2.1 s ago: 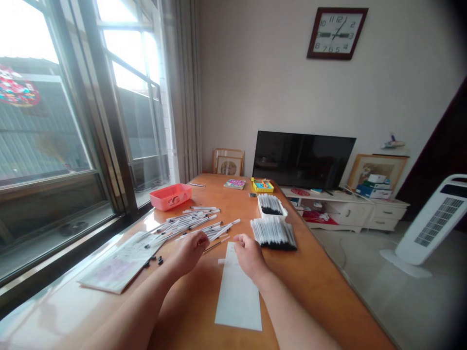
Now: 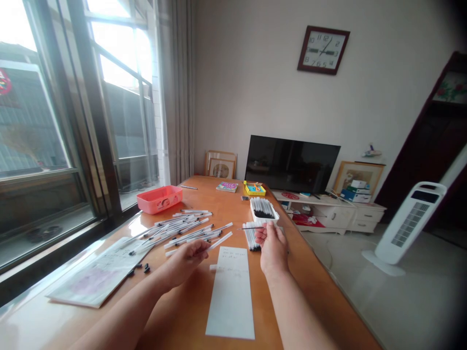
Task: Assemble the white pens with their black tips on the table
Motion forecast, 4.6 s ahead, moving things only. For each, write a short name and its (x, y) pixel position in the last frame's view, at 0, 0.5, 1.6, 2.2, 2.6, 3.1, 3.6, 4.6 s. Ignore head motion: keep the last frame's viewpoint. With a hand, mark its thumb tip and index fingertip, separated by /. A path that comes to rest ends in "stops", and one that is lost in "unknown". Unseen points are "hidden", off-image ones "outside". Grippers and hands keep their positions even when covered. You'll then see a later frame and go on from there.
white pen barrel: (220, 241) (220, 243) (211, 234) (219, 249) (219, 254) (223, 258) stops
small black pen tips: (143, 267) (143, 267) (143, 267) (143, 267) (143, 267) (143, 267) (143, 267) (192, 257)
left hand: (210, 253)/(211, 255) (208, 254)/(211, 253) (204, 249)/(206, 249) (212, 262)/(215, 263) (168, 244)/(172, 242) (151, 252)/(153, 250) (140, 267)/(138, 264) (191, 259)/(194, 257)
right hand: (271, 222)/(263, 226) (264, 222)/(257, 228) (219, 256)/(216, 252) (230, 237)/(226, 239) (233, 236)/(232, 242) (234, 234)/(233, 242) (232, 236)/(231, 245) (229, 238)/(228, 244)

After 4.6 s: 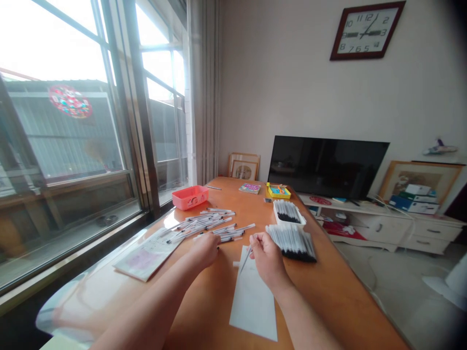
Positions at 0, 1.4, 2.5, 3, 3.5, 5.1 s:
white pen barrel: (246, 258) (238, 242) stops
left hand: (217, 252)/(219, 251) (228, 228)/(227, 230) (229, 228)/(229, 227) (228, 228)/(229, 227) (226, 225)/(226, 230) (227, 226)/(228, 232)
right hand: (252, 236)/(251, 243) (238, 252)/(236, 253) (242, 251)/(238, 254) unknown

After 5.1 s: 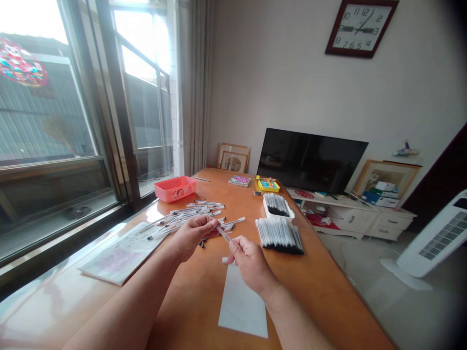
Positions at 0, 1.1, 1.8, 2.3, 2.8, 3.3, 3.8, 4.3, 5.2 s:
white pen barrel: (226, 237) (225, 239) (226, 240) (230, 248) (231, 248) (235, 248) (253, 232) (250, 233) (249, 233)
small translucent pen cap: (225, 261) (225, 261) (225, 261) (225, 261) (225, 261) (225, 261) (230, 252) (234, 243) (234, 244)
left hand: (218, 223)/(218, 228) (216, 221)/(219, 224) (217, 223)/(214, 228) (216, 222)/(217, 223) (217, 223)/(223, 223) (221, 223)/(226, 227) (226, 260)/(231, 260) (233, 247)/(231, 247) (237, 247)/(236, 251)

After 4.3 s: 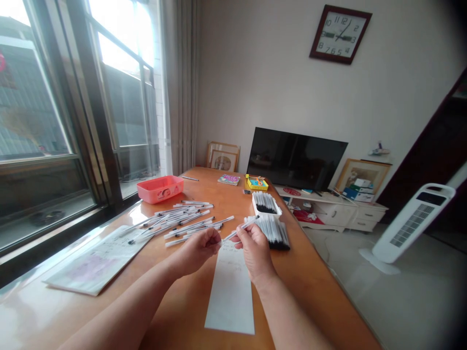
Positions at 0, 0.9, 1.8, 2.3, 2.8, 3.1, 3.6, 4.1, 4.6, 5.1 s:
white pen barrel: (237, 232) (236, 232) (236, 233) (236, 233) (235, 232) (233, 233) (230, 234) (230, 231) (270, 226) (263, 231)
left hand: (220, 247)/(218, 247) (223, 247)/(223, 251) (223, 246)/(220, 253) (224, 251)/(220, 256) (226, 248)/(221, 254) (220, 250)/(217, 254) (214, 247)/(212, 250) (216, 235)/(214, 235) (209, 229)/(207, 229) (196, 219)/(194, 222)
right hand: (239, 226)/(239, 231) (232, 231)/(232, 234) (235, 229)/(235, 233) (234, 230)/(234, 236) (234, 229)/(234, 236) (230, 233)/(231, 235) (247, 222)/(243, 227) (251, 222)/(251, 226) (268, 224)/(269, 225) (263, 236)/(262, 236)

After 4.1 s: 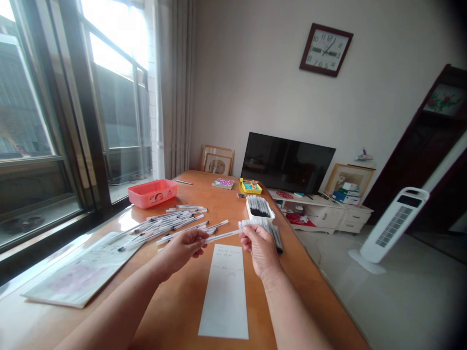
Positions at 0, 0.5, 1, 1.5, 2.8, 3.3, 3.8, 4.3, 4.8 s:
white pen barrel: (225, 235) (264, 230) (257, 235) hidden hidden hidden hidden hidden hidden
thin ink refill: hidden hidden hidden hidden (204, 245) (215, 246) (213, 243) (219, 243) (220, 243)
left hand: (211, 240)/(209, 240) (203, 234)/(201, 234) (190, 224)/(189, 227) (180, 221)/(180, 224) (190, 244)/(193, 247) (200, 245)/(204, 248) (202, 237)/(203, 238) (175, 235)/(176, 235) (173, 242)/(179, 238)
right hand: (245, 227)/(245, 230) (262, 228)/(263, 229) (257, 240)/(257, 240) (256, 241)/(256, 242) (231, 247)/(230, 251) (225, 244)/(224, 243) (229, 234)/(228, 238) (236, 233)/(234, 237) (237, 232)/(235, 238)

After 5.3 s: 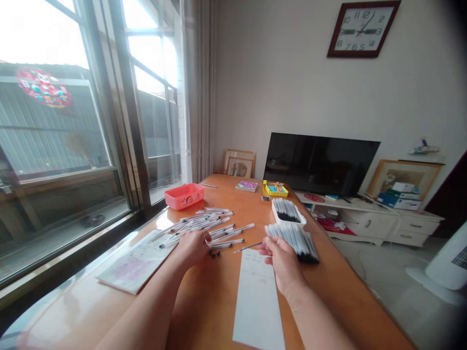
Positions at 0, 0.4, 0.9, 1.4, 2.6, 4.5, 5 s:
thin ink refill: (249, 247) (249, 247) (248, 250) (248, 250) (241, 255) (227, 261) (227, 261)
white pen: hidden hidden hidden hidden (181, 221) (163, 211) hidden
left hand: (203, 247)/(210, 243) (205, 242)/(209, 239) (205, 242)/(213, 241) (189, 237)/(191, 234) (181, 227)/(182, 220) (169, 214)/(165, 211) unknown
right hand: (266, 237)/(264, 241) (265, 238)/(263, 242) (264, 240)/(263, 244) (264, 240)/(262, 244) (258, 243)/(257, 248) (245, 255)/(245, 247) (248, 256)/(244, 253)

